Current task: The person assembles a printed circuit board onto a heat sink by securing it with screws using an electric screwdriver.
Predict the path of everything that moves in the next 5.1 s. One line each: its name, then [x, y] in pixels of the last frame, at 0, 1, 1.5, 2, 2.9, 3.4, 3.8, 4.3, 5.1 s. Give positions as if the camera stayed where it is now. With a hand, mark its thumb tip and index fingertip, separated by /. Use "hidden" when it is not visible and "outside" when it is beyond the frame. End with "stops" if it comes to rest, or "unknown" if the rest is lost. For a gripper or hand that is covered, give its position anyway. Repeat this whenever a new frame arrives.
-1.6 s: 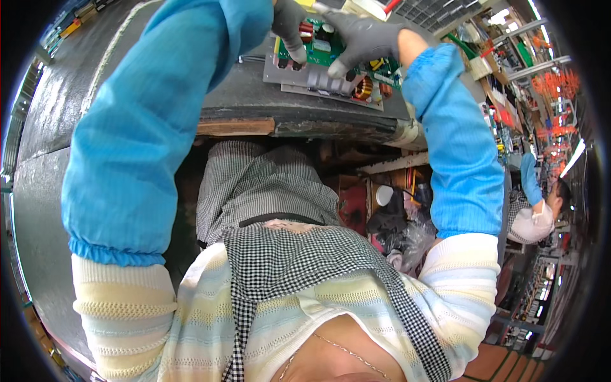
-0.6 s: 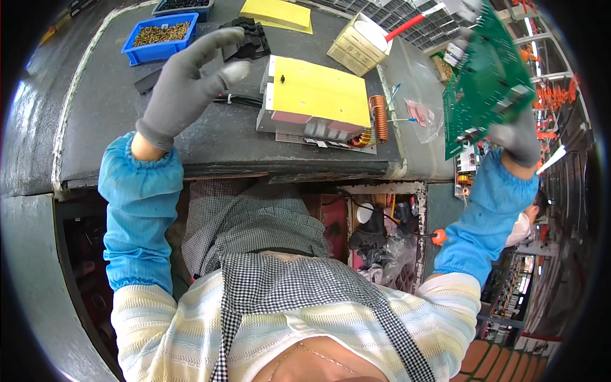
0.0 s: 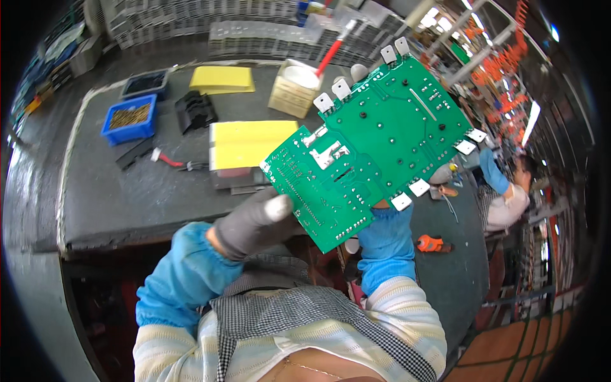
green printed circuit board: [368, 148] [89, 161] [87, 153] [153, 115] [161, 117] [175, 106] [191, 112] [204, 122] [216, 129]
small black plastic standoff: [442, 127] hidden hidden hidden hidden [201, 63] hidden hidden hidden
small black plastic standoff: [405, 83] hidden hidden hidden hidden [171, 58] [200, 62] [219, 70] [237, 84]
small black plastic standoff: [363, 115] [69, 151] [71, 154] [134, 91] [144, 96] [158, 98] [179, 99] [192, 103] [205, 110]
left hand: [283, 202]/[337, 176] [95, 194]/[98, 174] [96, 197]/[101, 175] [142, 156]/[151, 136] [149, 154]/[162, 134] [159, 159]/[170, 134] [159, 161]/[179, 131] [162, 162]/[188, 137] [164, 164]/[192, 143]
right hand: [315, 138]/[339, 56] [206, 206]/[200, 195] [207, 185]/[201, 178] [261, 112]/[252, 108] [254, 122]/[249, 118] [232, 49]/[228, 44] [230, 70]/[229, 72] [238, 83]/[238, 79] [253, 107]/[251, 102]

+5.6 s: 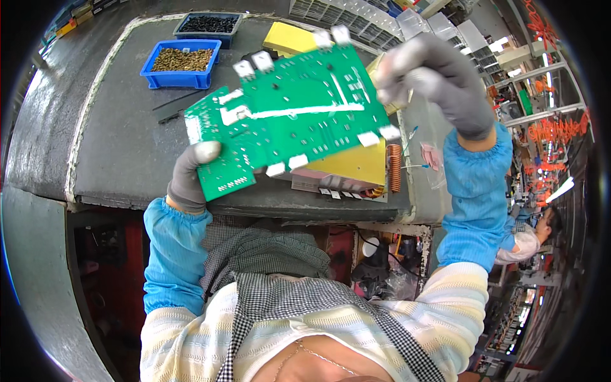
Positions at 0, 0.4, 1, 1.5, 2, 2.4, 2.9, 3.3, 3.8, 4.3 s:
green printed circuit board: [286, 115] [248, 80] [251, 84] [250, 86] [273, 101] [284, 120] [284, 117] [239, 84] [227, 85] [229, 86]
small black plastic standoff: [329, 67] [269, 18] [272, 22] [274, 25] [308, 43] hidden hidden hidden hidden [323, 157]
small black plastic standoff: [275, 87] hidden hidden hidden [256, 74] [281, 90] [278, 85] hidden hidden hidden
left hand: [210, 147]/[239, 117] [184, 132]/[216, 110] [187, 135]/[217, 111] [189, 132]/[218, 107] [205, 147]/[234, 111] [213, 159]/[242, 116] [214, 147]/[247, 120] [187, 131]/[217, 103] [180, 129]/[212, 104] [183, 129]/[210, 104]
right hand: [407, 75]/[392, 79] [384, 127]/[378, 121] [366, 128]/[357, 112] [366, 129]/[355, 113] [386, 57]/[379, 47] [333, 70]/[333, 58] [338, 67]/[337, 57] [437, 95]/[430, 89] [338, 155]/[329, 151] [332, 158]/[323, 148]

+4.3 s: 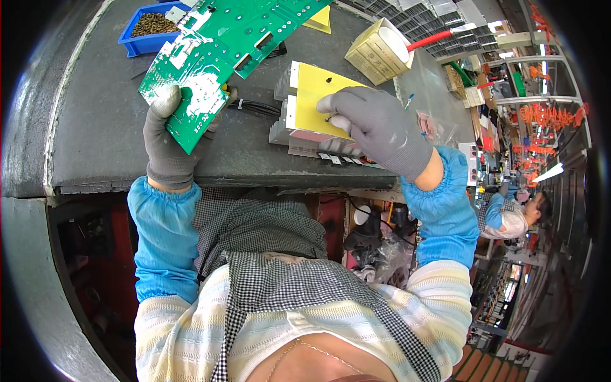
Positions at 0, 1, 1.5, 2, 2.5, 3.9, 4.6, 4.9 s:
green printed circuit board: [221, 44] [264, 65] [265, 80] [260, 63] [242, 45] [260, 39] [458, 191] [475, 207]
small black plastic standoff: hidden [271, 35] hidden hidden hidden [368, 132] stops
left hand: [168, 92]/[199, 65] [200, 108]/[231, 71] [215, 113]/[242, 75] [200, 101]/[236, 69] [175, 91]/[204, 65] [185, 88]/[223, 61] [429, 212]/[438, 163] [448, 199]/[445, 178]
right hand: [336, 121]/[326, 110] [338, 29]/[334, 20] [288, 40]/[288, 33] outside [391, 134]/[383, 124] [429, 146]/[434, 122] [419, 218]/[433, 177] [422, 229]/[445, 188]

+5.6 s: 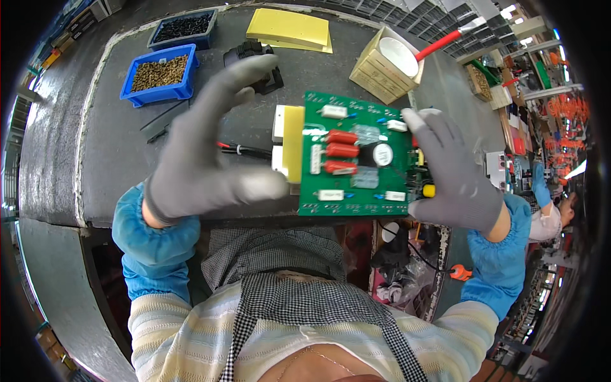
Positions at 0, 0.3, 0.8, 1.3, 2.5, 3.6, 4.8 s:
green printed circuit board: [363, 156] [339, 144] [340, 148] [341, 152] [335, 150] [335, 152] [345, 143]
left hand: [265, 187]/[259, 66] [304, 204]/[311, 87] [304, 200]/[315, 94] [301, 198]/[312, 97] [303, 200]/[308, 92] [292, 197]/[309, 92] [294, 168]/[296, 103]
right hand: [423, 200]/[413, 112] [400, 178]/[387, 103] [398, 182]/[384, 110] [392, 193]/[378, 114] [388, 186]/[373, 110] [389, 186]/[375, 113] [370, 177]/[392, 83]

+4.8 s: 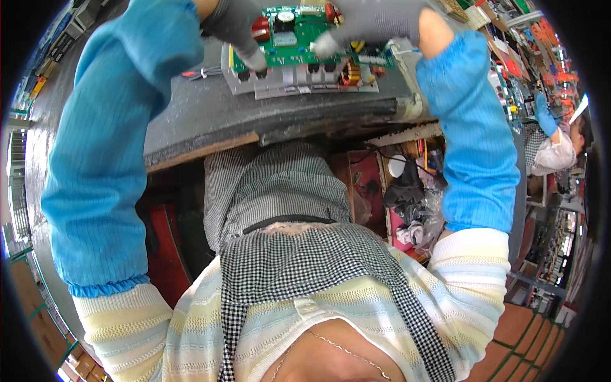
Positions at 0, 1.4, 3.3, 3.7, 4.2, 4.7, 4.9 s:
green printed circuit board: [291, 36] outside [128, 73] [147, 66] [157, 61] [165, 62] [166, 63]
small black plastic standoff: hidden [289, 38] hidden [301, 18] [305, 20] hidden hidden
small black plastic standoff: hidden hidden [138, 6] outside outside [195, 0] [197, 1]
small black plastic standoff: hidden hidden [99, 72] [117, 62] [125, 58] [133, 58] [135, 58]
small black plastic standoff: hidden hidden [101, 27] [124, 13] [136, 9] [146, 7] [148, 8]
left hand: [248, 69]/[244, 25] [171, 41]/[177, 11] [118, 145]/[128, 106] [125, 142]/[143, 99] [132, 140]/[153, 93] [138, 143]/[157, 99] [139, 143]/[157, 99]

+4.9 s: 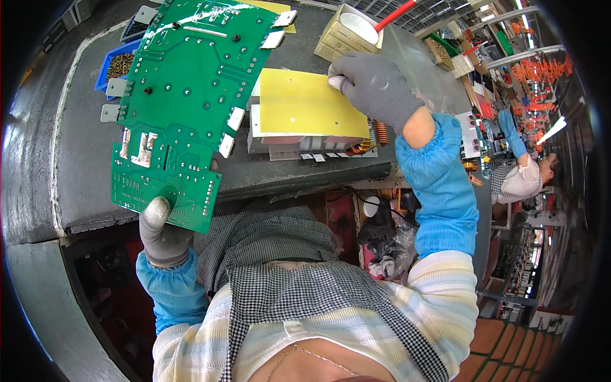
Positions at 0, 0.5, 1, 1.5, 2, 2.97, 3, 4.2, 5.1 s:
green printed circuit board: [187, 107] [184, 110] [183, 113] [211, 118] [229, 145] [239, 147] [240, 146] [147, 126] [149, 127]
small black plastic standoff: [236, 38] [234, 42] [232, 46] [275, 69] hidden hidden hidden [291, 80] hidden
small black plastic standoff: [149, 91] [147, 96] [148, 99] [182, 104] [208, 116] [221, 116] [221, 113] [119, 114] [123, 115]
small black plastic standoff: [176, 26] [174, 29] [173, 34] [217, 42] [260, 67] [277, 73] [278, 71] [145, 59] [147, 62]
left hand: [159, 209]/[167, 144] [158, 213]/[167, 147] [158, 212]/[165, 152] [179, 223]/[187, 159] [170, 227]/[193, 158] [166, 219]/[199, 152] [169, 218]/[199, 153] [111, 212]/[128, 165] [112, 213]/[131, 165]
right hand: [335, 79]/[336, 75] [335, 78]/[337, 75] [335, 80]/[337, 76] [367, 35]/[361, 23] [314, 115]/[306, 110] [326, 129]/[316, 116] [328, 125]/[318, 112] [297, 77]/[285, 69] [294, 72]/[274, 64]

